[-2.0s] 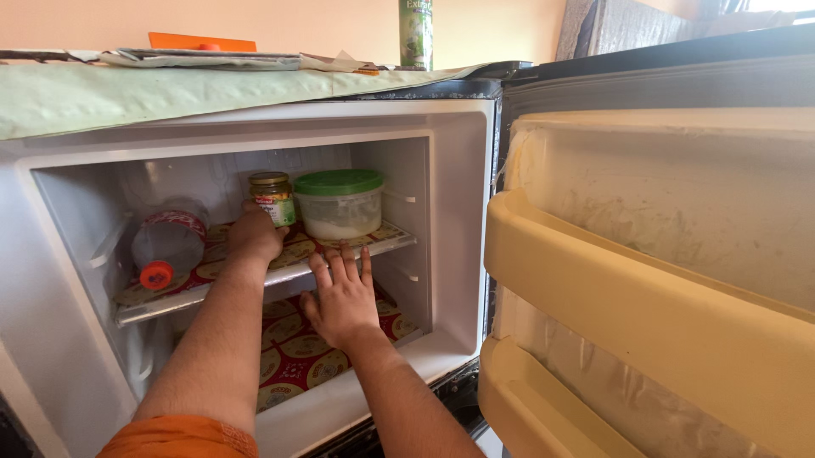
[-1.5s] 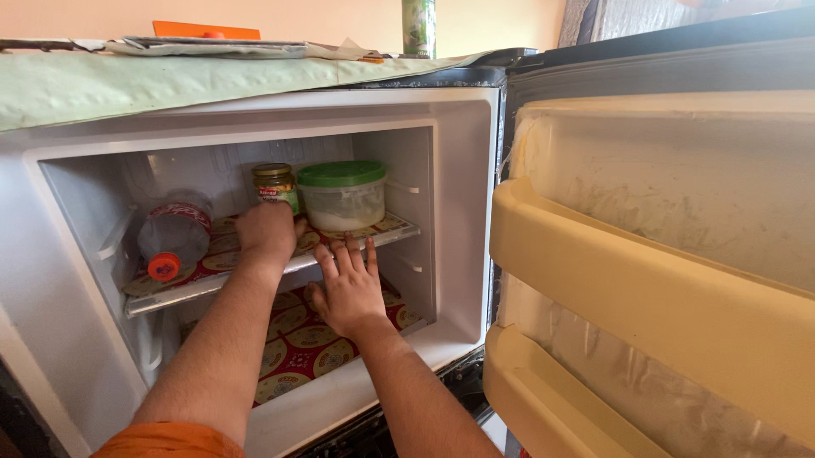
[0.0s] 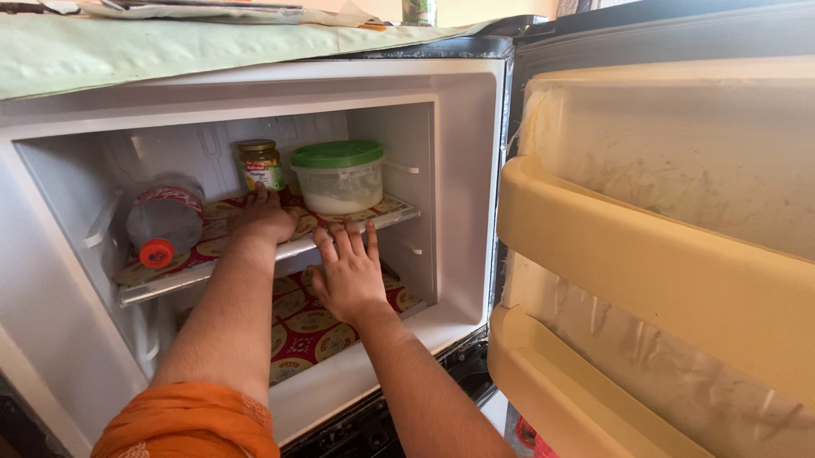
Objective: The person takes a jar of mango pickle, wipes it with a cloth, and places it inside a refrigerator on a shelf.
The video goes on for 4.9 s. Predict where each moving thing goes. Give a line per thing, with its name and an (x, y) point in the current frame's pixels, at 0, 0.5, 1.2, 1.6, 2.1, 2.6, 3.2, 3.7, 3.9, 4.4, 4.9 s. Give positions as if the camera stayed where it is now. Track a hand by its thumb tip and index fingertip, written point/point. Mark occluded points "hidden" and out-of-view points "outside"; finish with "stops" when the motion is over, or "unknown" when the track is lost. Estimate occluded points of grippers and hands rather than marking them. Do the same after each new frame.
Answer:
glass mango pickle jar with gold lid: (260, 169) (265, 166) (264, 159) (267, 159) (277, 161) (281, 156) (279, 152) (278, 157) stops
left hand: (297, 209)/(273, 186) (294, 205)/(263, 185) (299, 195)/(273, 183) (303, 199)/(259, 195) (301, 198)/(267, 189) (300, 195)/(274, 193) (303, 189)/(271, 155) (303, 195)/(269, 180) (305, 194)/(273, 182) (303, 198)/(276, 187) (306, 216)/(275, 192)
right hand: (315, 270)/(320, 230) (316, 267)/(321, 225) (313, 262)/(317, 221) (314, 265)/(318, 222) (313, 265)/(319, 225) (317, 261)/(320, 221) (322, 262)/(324, 220) (323, 262)/(325, 221) (324, 261)/(326, 221) (326, 264)/(327, 221) (331, 283)/(325, 222)

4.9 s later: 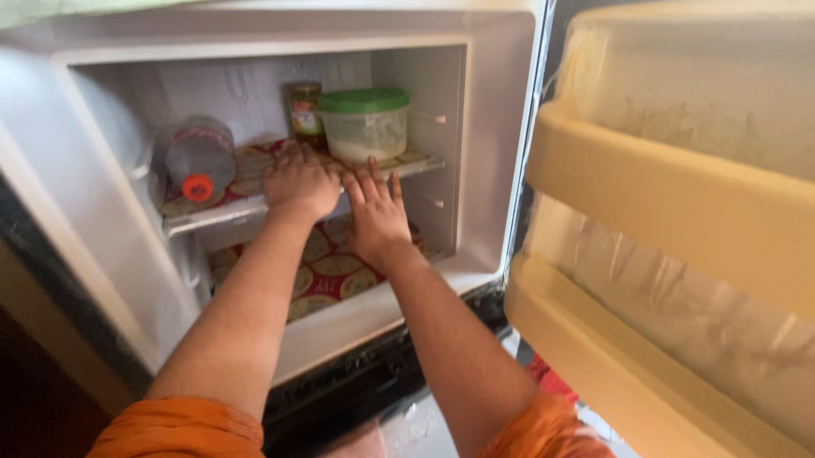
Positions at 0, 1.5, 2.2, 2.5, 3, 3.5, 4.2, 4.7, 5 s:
silver freezer door with yellow inner racks: (688, 197) (688, 197) (688, 197) (688, 197) (688, 197) (688, 197) outside outside outside
left hand: (329, 166)/(300, 142) (486, 353)/(459, 304) (501, 345)/(507, 300) (455, 352)/(462, 309) (468, 350)/(434, 295) (540, 327)/(523, 264) (614, 361)/(593, 311) (651, 332)/(631, 253) (651, 304)/(684, 230)
right hand: (353, 229)/(348, 170) (494, 373)/(500, 330) (509, 393)/(520, 344) (497, 383)/(487, 333) (462, 354)/(462, 301) (527, 344)/(547, 281) (611, 418)/(656, 365) outside outside

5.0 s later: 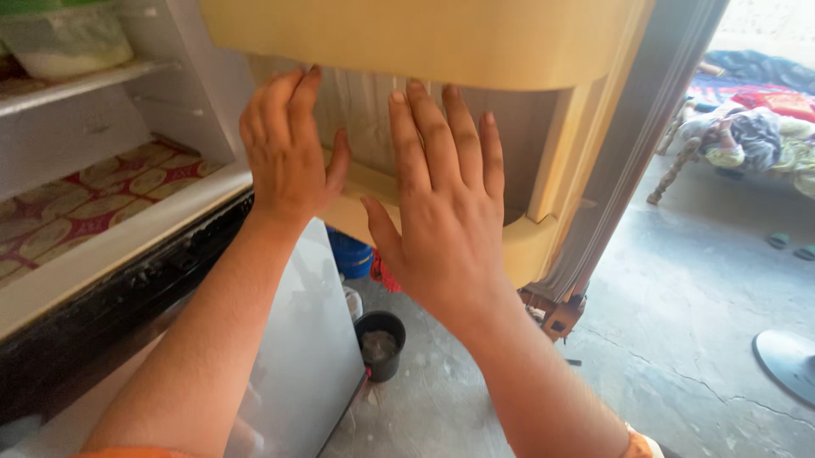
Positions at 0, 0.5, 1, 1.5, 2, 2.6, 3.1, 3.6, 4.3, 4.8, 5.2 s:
silver freezer door with yellow inner racks: (439, 64) (438, 46) (404, 48) (351, 55) (358, 67) (350, 91) (261, 111) (83, 167) outside outside outside
left hand: (338, 141)/(311, 72) (387, 113)/(348, 28) (377, 90)/outside (287, 75)/(224, 0) (309, 140)/(219, 48) (280, 125)/(174, 52) (215, 164)/(141, 86) (48, 181)/outside outside outside outside
right hand: (372, 205)/(399, 91) (406, 158)/(422, 59) (370, 143)/(385, 25) (337, 226)/(323, 116) (304, 224)/(320, 62) (238, 252)/(173, 49) (98, 349)/(3, 148) outside outside outside outside

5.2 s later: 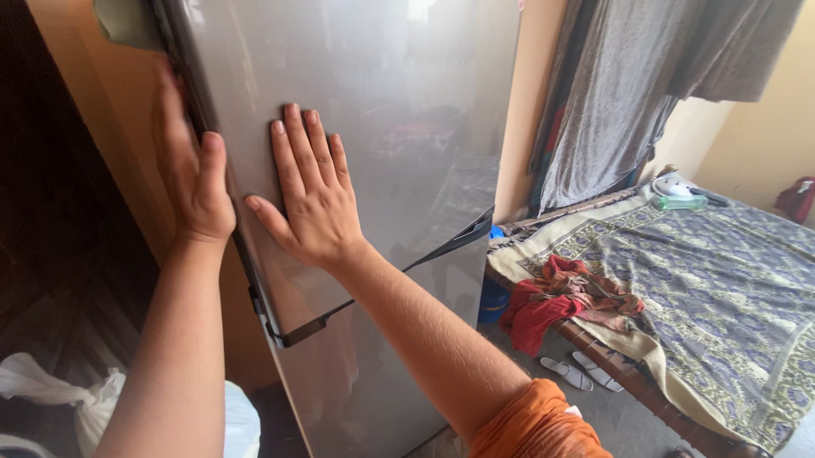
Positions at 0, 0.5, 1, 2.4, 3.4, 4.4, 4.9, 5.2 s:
silver freezer door with yellow inner racks: (350, 121) (352, 118) (357, 123) (362, 124) (360, 113) (370, 132) stops
left hand: (208, 137)/(153, 66) (234, 155)/(176, 104) (229, 156)/(184, 106) (245, 160)/(188, 114) (265, 217)/(232, 183) (286, 254)/(246, 228) (287, 253)/(240, 230) (289, 273)/(241, 262)
right hand: (251, 197)/(283, 121) (242, 189)/(258, 126) (247, 186)/(259, 127) (248, 187)/(257, 131) (278, 238)/(288, 189) (295, 269)/(300, 226) (299, 268)/(306, 225) (320, 318)/(319, 277)

